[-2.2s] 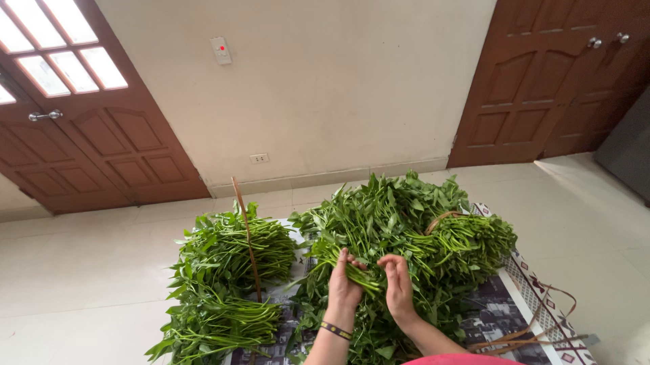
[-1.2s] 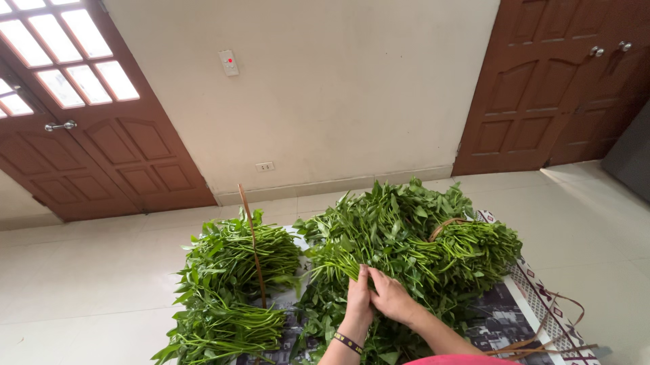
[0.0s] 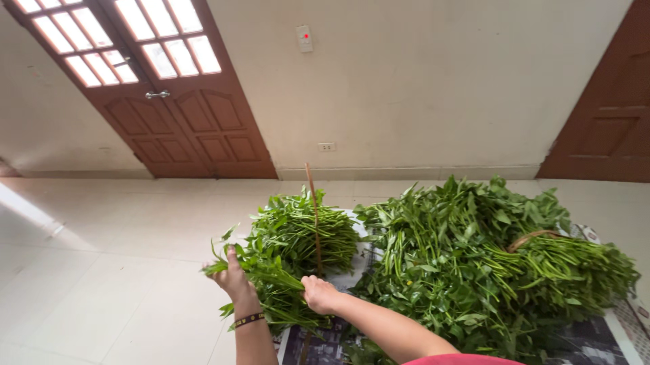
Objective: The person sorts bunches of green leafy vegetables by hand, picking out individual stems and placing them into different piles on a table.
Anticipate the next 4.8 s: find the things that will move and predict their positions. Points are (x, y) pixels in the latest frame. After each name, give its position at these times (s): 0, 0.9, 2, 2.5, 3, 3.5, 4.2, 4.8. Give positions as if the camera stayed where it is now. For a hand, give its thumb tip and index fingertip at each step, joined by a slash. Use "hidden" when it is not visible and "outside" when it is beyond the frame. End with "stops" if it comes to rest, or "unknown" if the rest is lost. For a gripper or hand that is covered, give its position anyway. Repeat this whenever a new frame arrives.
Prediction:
bunch of green leafy stems: (266, 276) (285, 296) (292, 296) stops
bunch of green leafy stems: hidden hidden (420, 226) (445, 250) (450, 257) (454, 263) (448, 257) (418, 245)
left hand: (230, 250)/(207, 261) (317, 283)/(307, 269) (431, 248)/(427, 249) (442, 245)/(443, 246) (456, 279)/(442, 260) (459, 273)/(465, 271) (451, 268)/(452, 268) (428, 266)/(426, 263)
right hand: (304, 293)/(306, 286) (403, 296)/(404, 288) (447, 325)/(443, 308) (465, 279)/(469, 271) (482, 282)/(480, 279) (471, 297)/(469, 298) (464, 301)/(469, 299) (473, 303)/(476, 303)

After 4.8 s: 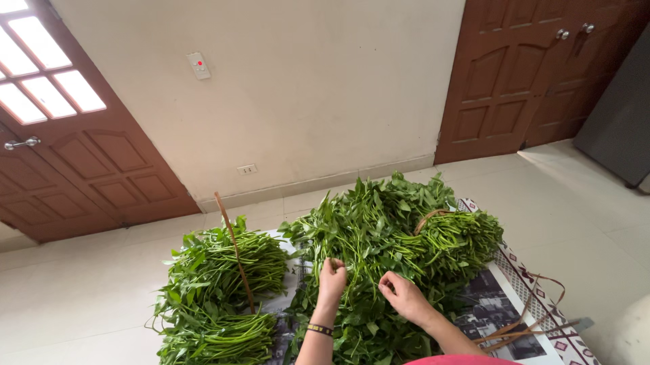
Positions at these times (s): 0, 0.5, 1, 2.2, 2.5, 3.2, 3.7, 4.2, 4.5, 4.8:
bunch of green leafy stems: (331, 248) (340, 252) (335, 246) (335, 239) (341, 239) (332, 238) (317, 233) (321, 234) (306, 239) (306, 243)
left hand: (343, 265)/(341, 263) (345, 265)/(345, 265) (345, 263)/(343, 260) (351, 258)/(348, 257) (353, 259)/(349, 258) (349, 256)/(344, 256) (330, 247)/(328, 248) (332, 250)/(331, 252) (317, 250)/(317, 252) (314, 255)/(316, 255)
right hand: (380, 287)/(384, 286) (370, 290)/(368, 284) (367, 289)/(370, 277) (361, 264)/(360, 263) (361, 265)/(361, 265) (360, 273)/(360, 273) (361, 286)/(363, 284) (351, 287)/(349, 267) (359, 283)/(359, 287) (357, 280)/(366, 281)

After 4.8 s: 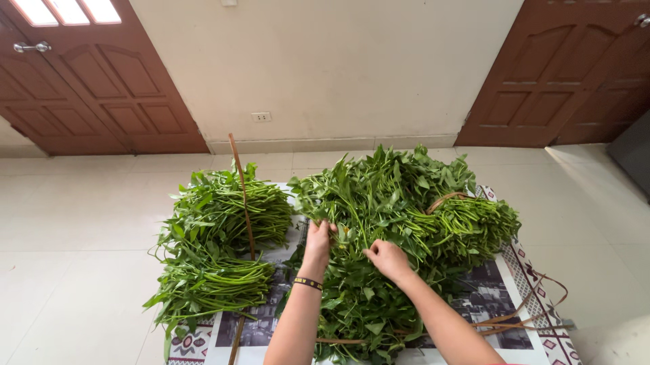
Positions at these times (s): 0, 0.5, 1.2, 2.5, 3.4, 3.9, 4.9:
bunch of green leafy stems: (319, 206) (327, 203) (346, 207) (320, 207) (344, 217) (340, 209) (331, 201)
left hand: (325, 219)/(327, 220) (342, 216)/(344, 215) (365, 223)/(366, 224) (331, 220)/(339, 223) (355, 240)/(351, 238) (355, 230)/(356, 228) (343, 214)/(345, 216)
right hand: (365, 251)/(373, 253) (365, 269)/(371, 264) (373, 234)/(373, 232) (356, 247)/(365, 243) (365, 265)/(369, 259) (381, 255)/(375, 241) (369, 257)/(372, 242)

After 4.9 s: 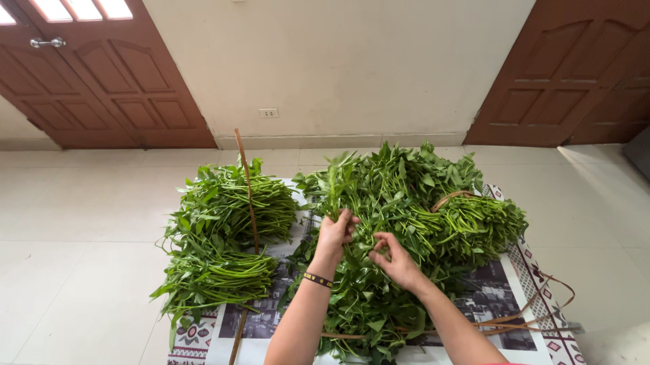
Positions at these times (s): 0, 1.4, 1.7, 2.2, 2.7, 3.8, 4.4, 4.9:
bunch of green leafy stems: (335, 198) (348, 206) (354, 209) (340, 201) (336, 201) (356, 209) (335, 200) (345, 201)
left hand: (347, 210)/(349, 213) (359, 223)/(362, 221) (367, 228)/(370, 226) (350, 217)/(356, 226) (344, 214)/(349, 220) (369, 228)/(368, 226) (349, 217)/(351, 216) (356, 221)/(359, 223)
right hand: (372, 255)/(376, 239) (373, 250)/(374, 246) (370, 246)/(371, 235) (367, 258)/(372, 257) (371, 257)/(370, 251) (382, 259)/(384, 261) (372, 270)/(375, 257) (368, 252)/(369, 251)

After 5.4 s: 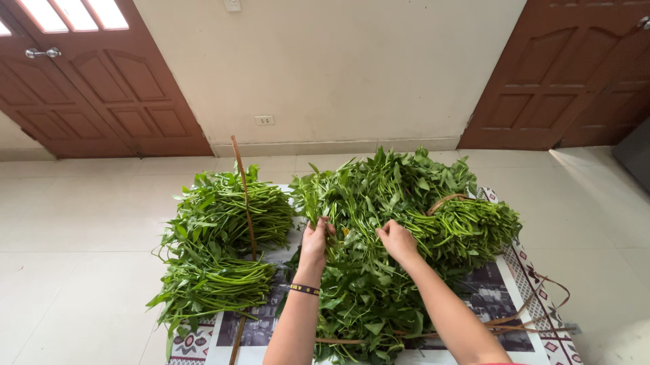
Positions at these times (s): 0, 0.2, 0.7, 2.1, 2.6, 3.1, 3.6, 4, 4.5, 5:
bunch of green leafy stems: (314, 203) (321, 205) (353, 204) (323, 197) (348, 201) (304, 197) (323, 205) (352, 207) (339, 206) (313, 201)
left hand: (322, 218)/(327, 219) (329, 219)/(334, 221) (366, 222)/(365, 219) (337, 206)/(342, 210) (352, 215)/(360, 218) (315, 208)/(322, 211) (338, 219)/(339, 218) (366, 227)/(368, 223) (354, 221)/(356, 221) (331, 211)/(333, 214)
right hand: (378, 231)/(386, 232) (379, 231)/(385, 232) (373, 248)/(376, 248) (382, 250)/(380, 255) (376, 238)/(371, 238) (386, 239)/(393, 245) (380, 242)/(387, 245) (373, 257)/(376, 250) (375, 263)/(382, 265) (384, 286)/(386, 289)

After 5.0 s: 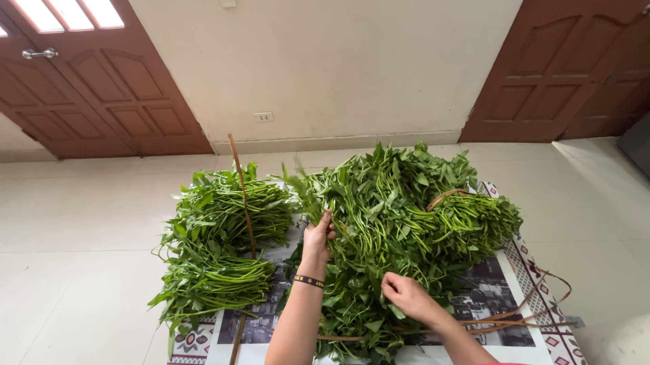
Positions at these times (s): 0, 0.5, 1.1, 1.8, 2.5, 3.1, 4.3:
bunch of green leafy stems: (310, 202) (318, 200) (327, 200) (307, 203) (319, 197) (306, 198) (308, 201)
left hand: (328, 211)/(331, 214) (329, 211)/(332, 212) (340, 211)/(345, 212) (323, 214)/(327, 216) (338, 215)/(339, 215) (322, 210)/(323, 211) (330, 213)/(335, 215)
right hand: (383, 286)/(385, 289) (378, 247)/(374, 241) (381, 229)/(378, 238) (360, 236)/(368, 234) (365, 261)/(367, 263) (373, 269)/(381, 277) (381, 235)/(381, 245)

